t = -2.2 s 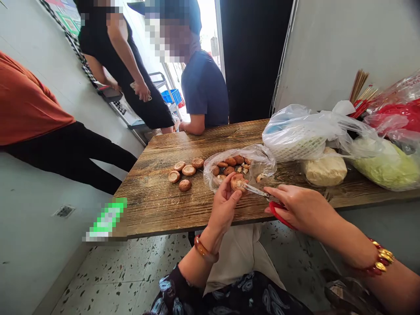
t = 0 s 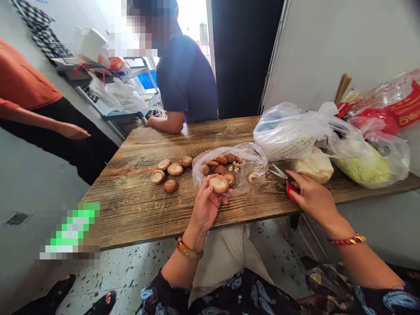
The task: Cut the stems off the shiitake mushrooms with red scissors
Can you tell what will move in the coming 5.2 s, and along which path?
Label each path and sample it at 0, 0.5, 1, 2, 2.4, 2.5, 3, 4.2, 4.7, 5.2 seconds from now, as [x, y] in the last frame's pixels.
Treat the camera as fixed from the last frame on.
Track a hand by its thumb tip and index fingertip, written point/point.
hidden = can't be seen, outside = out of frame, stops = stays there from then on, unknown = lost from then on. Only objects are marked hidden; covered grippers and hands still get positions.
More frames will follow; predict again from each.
red-handled scissors: [287, 182] [290, 181] [249, 171] [269, 183] [278, 181] [279, 181] [277, 180] [272, 175] [281, 173] [292, 174]
shiitake mushroom: [219, 185] [220, 194] [158, 183] stops
shiitake mushroom: [230, 179] [230, 179] [230, 179] [230, 179] [230, 179] [230, 179] [230, 179] hidden [251, 174] [254, 172]
left hand: [215, 185]/[218, 176] [218, 195]/[222, 184] [161, 184]/[159, 178] [182, 177]/[176, 163] [245, 188]/[245, 173] [249, 188]/[247, 177] [264, 202]/[266, 205] [244, 193]/[247, 180] [260, 180]/[257, 161] [251, 174]/[251, 158]
right hand: [290, 185]/[288, 171] [292, 186]/[291, 172] [248, 174]/[244, 159] [264, 186]/[268, 172] [270, 182]/[275, 169] [271, 182]/[276, 169] [271, 182]/[276, 170] [272, 178]/[270, 165] [274, 173]/[279, 160] [282, 178]/[289, 161]

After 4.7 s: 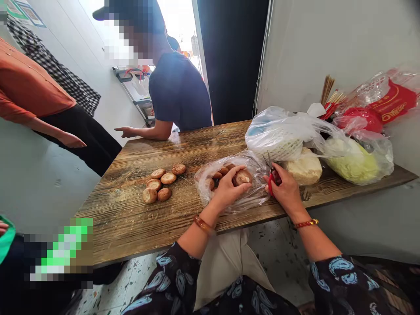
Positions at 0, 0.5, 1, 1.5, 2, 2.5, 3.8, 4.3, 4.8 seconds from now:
red-handled scissors: [272, 176] [281, 176] [275, 202] [275, 200] [270, 197] [276, 197] [270, 199] [279, 200] [274, 201]
left hand: [250, 184]/[246, 166] [241, 179]/[241, 163] [246, 184]/[247, 169] [247, 186]/[247, 168] [247, 185]/[245, 168] [241, 178]/[251, 174] [251, 190]/[246, 168] [251, 190]/[244, 166] [246, 186]/[243, 167]
right hand: [265, 176]/[270, 163] [272, 181]/[277, 164] [276, 208]/[271, 192] [274, 203]/[268, 189] [269, 199]/[267, 193] [277, 198]/[268, 189] [263, 202]/[262, 196] [273, 205]/[268, 194] [265, 207]/[265, 198]

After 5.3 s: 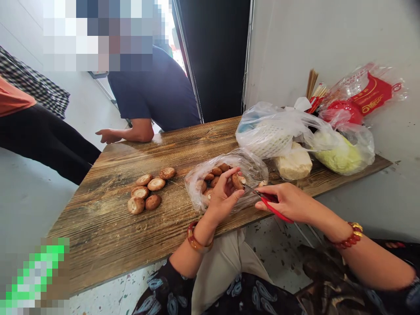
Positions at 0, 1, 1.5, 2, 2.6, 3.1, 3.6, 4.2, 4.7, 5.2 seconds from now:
red-handled scissors: [264, 198] [258, 194] [257, 189] [260, 190] [258, 190] [259, 190] [258, 190] [259, 188] [262, 193] [268, 195]
shiitake mushroom: [239, 180] [235, 178] [229, 177] [164, 182] [168, 186] [171, 189] stops
shiitake mushroom: hidden hidden hidden [212, 199] [212, 199] [215, 196] [224, 180] [234, 172] [234, 177] [238, 181]
left hand: [245, 192]/[239, 170] [234, 181]/[234, 171] [226, 179]/[228, 166] [167, 184]/[164, 169] [186, 182]/[192, 178] [213, 197]/[213, 201] [220, 183]/[224, 180] [234, 177]/[229, 170] [235, 183]/[233, 168] [239, 184]/[239, 172]
right hand: [255, 204]/[258, 203] [250, 197]/[248, 192] [252, 191]/[254, 181] [254, 191]/[256, 179] [255, 191]/[256, 179] [256, 190]/[256, 179] [256, 190]/[256, 179] [255, 189]/[257, 178] [257, 196]/[256, 182] [268, 197]/[263, 185]

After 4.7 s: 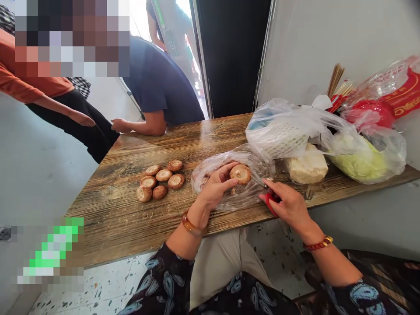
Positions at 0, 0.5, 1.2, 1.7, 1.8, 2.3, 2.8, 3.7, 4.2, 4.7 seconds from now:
red-handled scissors: [268, 193] [275, 196] [274, 196] [279, 198] [278, 198] [268, 197] [268, 197] [278, 195] [271, 197] [262, 193]
shiitake mushroom: [240, 174] [245, 179] [248, 181] [246, 179] [245, 178] [246, 177] [244, 178] [243, 176] [246, 177] [239, 172]
left hand: [241, 181]/[240, 165] [245, 182]/[246, 170] [246, 187]/[249, 173] [245, 185]/[245, 170] [247, 187]/[245, 168] [251, 191]/[243, 169] [250, 190]/[242, 170] [245, 187]/[241, 167] [251, 193]/[246, 166] [245, 185]/[237, 162]
right hand: [263, 196]/[263, 181] [275, 199]/[270, 186] [274, 198]/[271, 192] [275, 203]/[270, 189] [273, 204]/[269, 190] [261, 203]/[263, 193] [262, 201]/[267, 196] [277, 199]/[272, 186] [263, 203]/[263, 190] [256, 196]/[261, 195]

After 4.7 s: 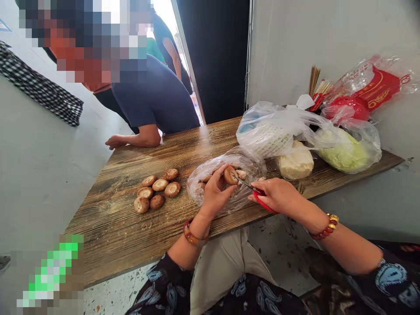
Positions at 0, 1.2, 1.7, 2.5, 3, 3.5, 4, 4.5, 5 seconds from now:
shiitake mushroom: [231, 175] [182, 178] [129, 199] [132, 197] stops
shiitake mushroom: hidden [220, 183] [220, 183] [220, 183] [221, 184] [222, 184] [223, 184] [229, 175] [230, 176]
left hand: [239, 186]/[230, 165] [184, 178]/[186, 169] [127, 198]/[127, 194] [172, 174]/[175, 169] [221, 183]/[225, 179] [220, 184]/[226, 180] [223, 191]/[227, 182] [232, 182]/[231, 168] [231, 183]/[230, 167]
right hand: [251, 196]/[255, 194] [257, 189]/[257, 180] [257, 188]/[257, 179] [257, 188]/[257, 179] [257, 188]/[257, 178] [257, 188]/[256, 178] [256, 189]/[255, 180] [254, 191]/[254, 180] [255, 193]/[251, 182]

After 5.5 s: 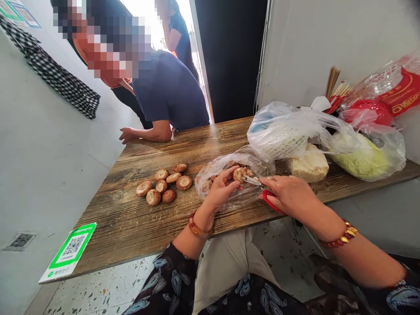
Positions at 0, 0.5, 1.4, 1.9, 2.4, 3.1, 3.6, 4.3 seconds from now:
right hand: [265, 193]/[262, 184] [266, 191]/[266, 190] [254, 200]/[262, 199] [265, 196]/[263, 188] [273, 191]/[270, 185] [271, 196]/[271, 189] [262, 200]/[263, 195] [261, 198]/[262, 190]

